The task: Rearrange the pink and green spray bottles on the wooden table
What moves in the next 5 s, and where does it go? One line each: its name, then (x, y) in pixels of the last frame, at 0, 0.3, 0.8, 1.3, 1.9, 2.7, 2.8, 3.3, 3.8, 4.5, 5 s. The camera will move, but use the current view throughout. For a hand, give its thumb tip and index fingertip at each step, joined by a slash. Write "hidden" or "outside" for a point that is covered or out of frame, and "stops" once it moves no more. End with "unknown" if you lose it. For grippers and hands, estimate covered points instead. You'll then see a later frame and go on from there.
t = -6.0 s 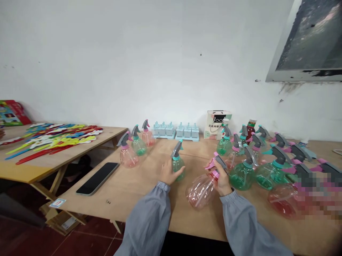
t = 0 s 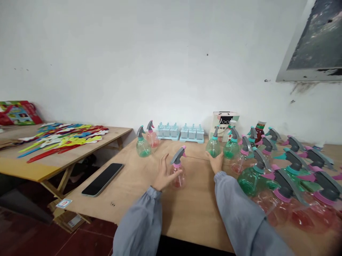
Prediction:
green spray bottle: (143, 145) (143, 145) (143, 145) (143, 145) (143, 145) (143, 145) (143, 145) (153, 158) (165, 172) (186, 189) (186, 186)
pink spray bottle: (178, 173) (177, 177) (186, 195) (186, 196) (193, 187) (225, 158) (222, 159) (219, 160) stops
left hand: (180, 169)/(172, 153) (186, 165)/(186, 154) (177, 166)/(178, 170) (178, 161)/(180, 169) (187, 160)/(187, 168) (238, 149)/(222, 135) (237, 152)/(215, 134) unknown
right hand: (207, 150)/(220, 149) (204, 165)/(206, 163) (209, 212)/(207, 195) (217, 221)/(213, 201) stops

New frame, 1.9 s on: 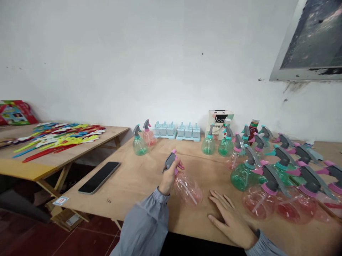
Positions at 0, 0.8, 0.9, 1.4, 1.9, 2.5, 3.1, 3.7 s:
green spray bottle: (139, 144) (139, 144) (139, 144) (149, 156) (160, 170) (179, 186) (180, 183) (192, 178)
pink spray bottle: (186, 184) (219, 156) (216, 157) (213, 157) stops
left hand: (181, 158)/(181, 166) (231, 147)/(216, 134) (229, 150)/(210, 132) unknown
right hand: (210, 216)/(207, 198) (209, 215)/(207, 197) (209, 216)/(207, 198) (210, 216)/(207, 198) (210, 216)/(207, 198) (210, 216)/(207, 198) (210, 216)/(207, 198) (211, 219)/(204, 210)

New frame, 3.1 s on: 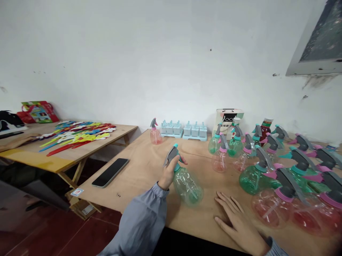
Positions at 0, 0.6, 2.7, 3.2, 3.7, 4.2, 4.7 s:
pink spray bottle: (156, 134) (156, 134) (175, 157) (185, 173) (184, 174) stops
green spray bottle: (186, 182) (198, 178) (226, 179) stops
left hand: (180, 154)/(185, 162) (209, 159)/(207, 157) (173, 146)/(174, 141) (177, 146)/(178, 152) (177, 148)/(179, 152) (179, 149)/(180, 154) (187, 164)/(184, 160)
right hand: (217, 217)/(213, 199) (217, 221)/(210, 211) (216, 222)/(209, 215) (216, 224)/(209, 215) stops

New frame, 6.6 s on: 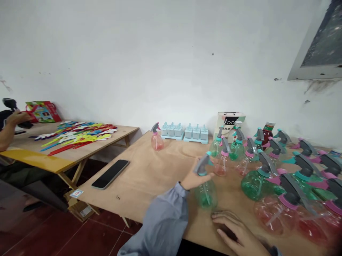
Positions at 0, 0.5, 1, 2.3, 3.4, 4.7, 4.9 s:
green spray bottle: (205, 186) (194, 185) (193, 186) (145, 164) (146, 148) stops
pink spray bottle: (221, 161) (221, 161) (221, 161) (221, 161) (221, 161) (192, 172) (186, 173)
left hand: (215, 174)/(212, 161) (194, 162)/(196, 160) (190, 160)/(191, 163) (151, 149)/(149, 146) (191, 157)/(185, 151) unknown

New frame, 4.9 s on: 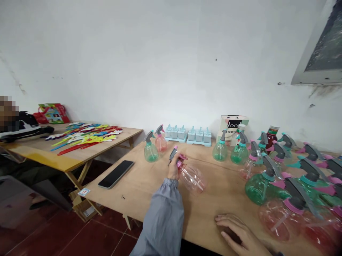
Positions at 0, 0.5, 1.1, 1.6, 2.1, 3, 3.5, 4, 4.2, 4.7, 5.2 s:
pink spray bottle: (190, 175) (191, 180) (185, 172) (136, 170) (140, 159) stops
green spray bottle: (220, 149) (220, 149) (220, 149) (220, 149) (220, 149) (222, 154) (188, 174) (185, 177) (185, 178) (186, 183) (187, 184)
pink spray bottle: (283, 215) (283, 215) (283, 215) (283, 215) (283, 215) (283, 215) (250, 196) (227, 184) (221, 180) stops
left hand: (179, 151)/(181, 155) (182, 150)/(184, 154) (178, 149)/(179, 155) (141, 151)/(138, 151) unknown

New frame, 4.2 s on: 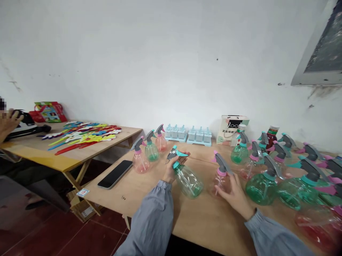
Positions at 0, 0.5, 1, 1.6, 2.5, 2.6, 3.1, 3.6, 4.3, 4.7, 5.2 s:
green spray bottle: (187, 178) (188, 183) (189, 184) (185, 183) (127, 175) stops
pink spray bottle: (222, 180) (222, 178) (223, 178) (223, 178) (222, 177) (223, 178) (214, 184) (194, 178) (194, 188) (195, 189) (197, 185)
green spray bottle: (262, 186) (262, 186) (262, 186) (262, 186) (262, 186) (262, 186) (262, 186) (262, 186) (239, 182) stops
left hand: (179, 156)/(183, 155) (182, 157)/(185, 161) (184, 158)/(188, 162) (182, 156)/(187, 157) (130, 158)/(111, 152) unknown
right hand: (218, 185)/(222, 172) (219, 180)/(224, 168) (219, 181)/(224, 170) (219, 181)/(225, 169) (220, 182)/(225, 168) (219, 182)/(224, 169) (215, 188)/(215, 174) (278, 177)/(297, 176) (233, 178)/(245, 168) stops

